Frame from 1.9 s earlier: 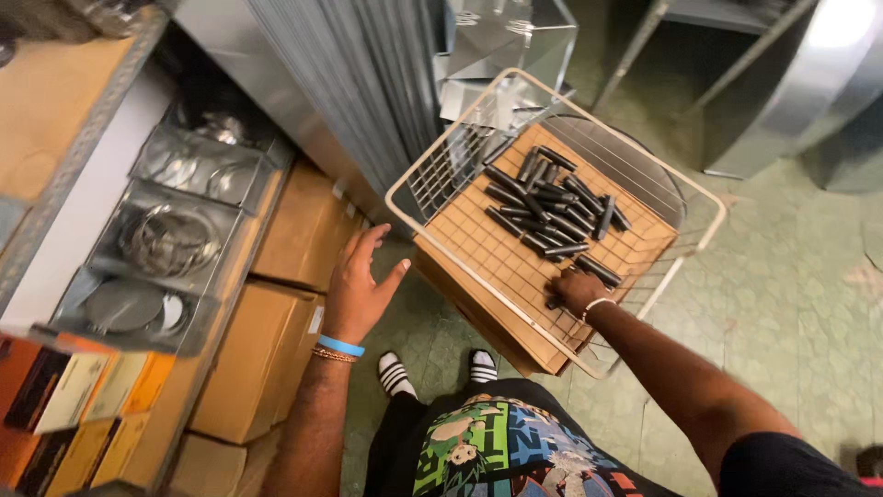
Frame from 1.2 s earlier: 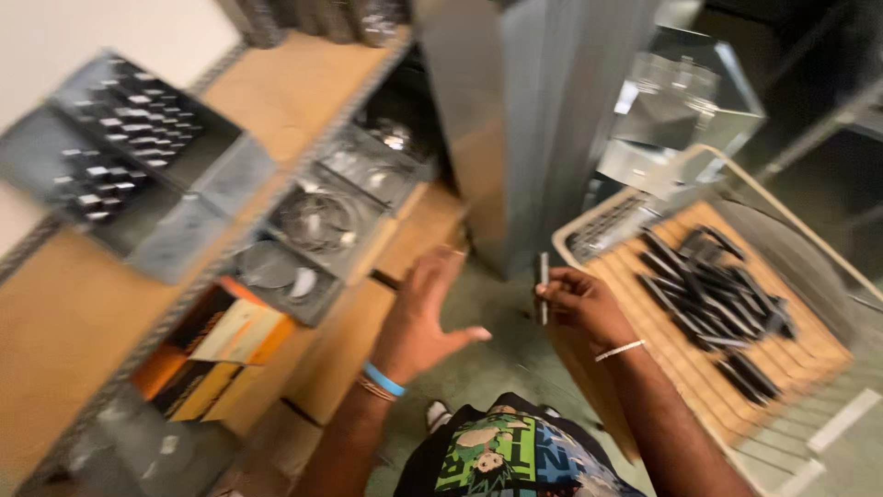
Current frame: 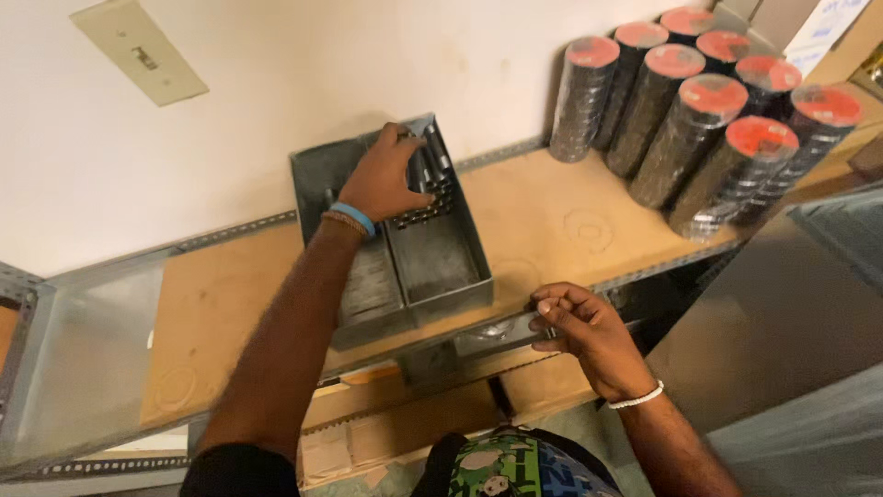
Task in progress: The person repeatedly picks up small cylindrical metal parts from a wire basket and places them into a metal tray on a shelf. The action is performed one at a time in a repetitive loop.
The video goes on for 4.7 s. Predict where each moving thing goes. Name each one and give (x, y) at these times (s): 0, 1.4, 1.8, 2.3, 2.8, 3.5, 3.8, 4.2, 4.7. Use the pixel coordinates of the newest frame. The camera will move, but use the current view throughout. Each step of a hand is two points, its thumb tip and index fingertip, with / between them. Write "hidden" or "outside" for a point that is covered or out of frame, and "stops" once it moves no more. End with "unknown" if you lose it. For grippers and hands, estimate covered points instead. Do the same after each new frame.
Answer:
short black metal pipe: hidden hidden hidden outside outside outside (485, 434) (442, 216) hidden
left hand: (433, 200)/(420, 144) outside outside outside outside outside (493, 490)/(511, 400) (462, 248)/(452, 196) (461, 267)/(458, 227)
right hand: (542, 307)/(535, 297) outside outside outside outside outside/(560, 482) (508, 405)/(512, 368) (569, 284)/(559, 269) (589, 265)/(580, 258)

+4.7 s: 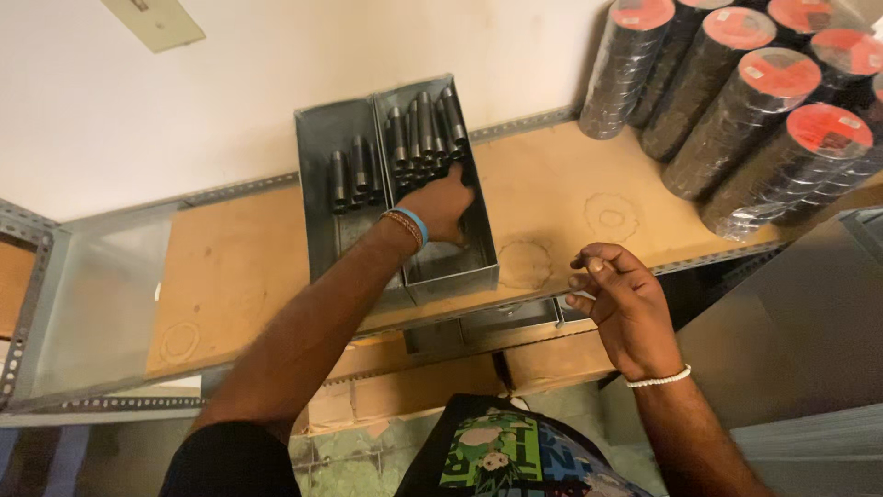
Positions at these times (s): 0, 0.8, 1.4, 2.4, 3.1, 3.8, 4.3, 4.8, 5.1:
short black metal pipe: hidden hidden hidden outside outside (351, 216) hidden hidden hidden
left hand: (462, 247)/(463, 204) (508, 426)/(527, 407) outside outside outside (369, 240)/(359, 178) (357, 190)/(358, 166) (435, 295)/(440, 259) (508, 450)/(528, 421)
right hand: (595, 262)/(586, 252) outside outside outside outside (496, 345)/(489, 333) (514, 281)/(505, 281) (555, 347)/(552, 343) outside

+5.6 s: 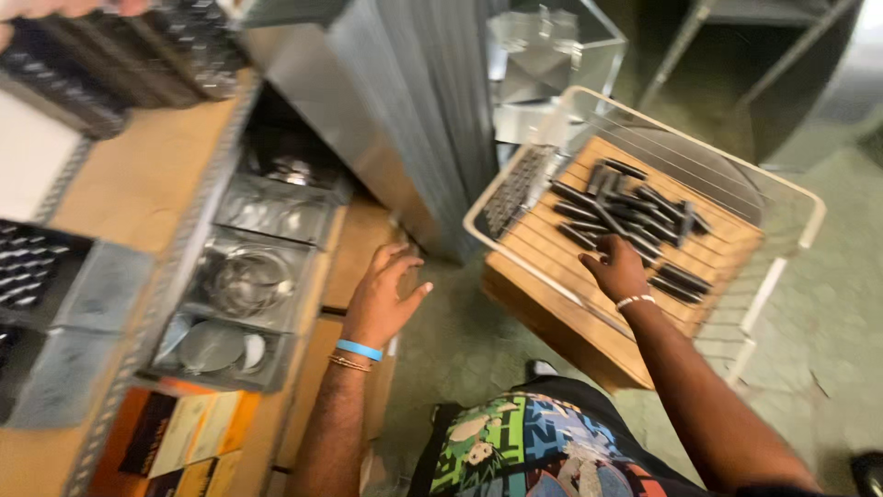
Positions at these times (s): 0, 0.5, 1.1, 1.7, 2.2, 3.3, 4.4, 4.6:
short black metal pipe: hidden (598, 261) (519, 238) (323, 351) (56, 282) (96, 259) hidden hidden
left hand: (427, 286)/(420, 264) (495, 280)/(486, 259) (446, 308)/(396, 268) (356, 375)/(305, 330) (116, 285)/(16, 254) (105, 275)/(84, 257) (467, 263)/(458, 248) (509, 260)/(500, 247)
right hand: (578, 255)/(593, 239) (602, 273)/(606, 255) (518, 242)/(521, 224) (322, 353)/(320, 345) (247, 245)/(248, 248) (233, 179)/(236, 182) (630, 271)/(648, 258) (646, 293)/(661, 274)

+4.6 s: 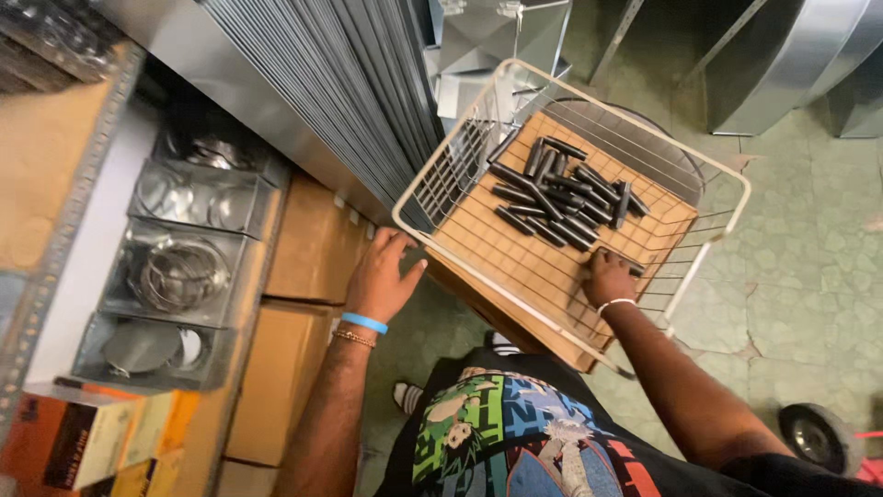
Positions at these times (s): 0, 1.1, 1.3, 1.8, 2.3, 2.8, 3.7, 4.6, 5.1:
short black metal pipe: (607, 269) (282, 343) (121, 433) outside outside hidden hidden hidden hidden
short black metal pipe: (626, 262) (626, 262) (626, 262) (626, 262) (626, 262) (626, 262) (626, 262) (595, 251) (531, 242)
left hand: (420, 265)/(412, 251) (269, 404)/(197, 349) (254, 440)/(183, 349) (74, 351)/outside (3, 314)/outside outside (260, 296)/(253, 271) (440, 276)/(431, 253) (378, 297)/(336, 258)
right hand: (584, 281)/(600, 261) (314, 304)/(318, 294) (223, 351)/(230, 343) (48, 308)/(59, 302) (18, 192)/(28, 201) (32, 191)/(45, 199) (405, 247)/(416, 236) (600, 253)/(606, 243) (526, 254)/(535, 237)

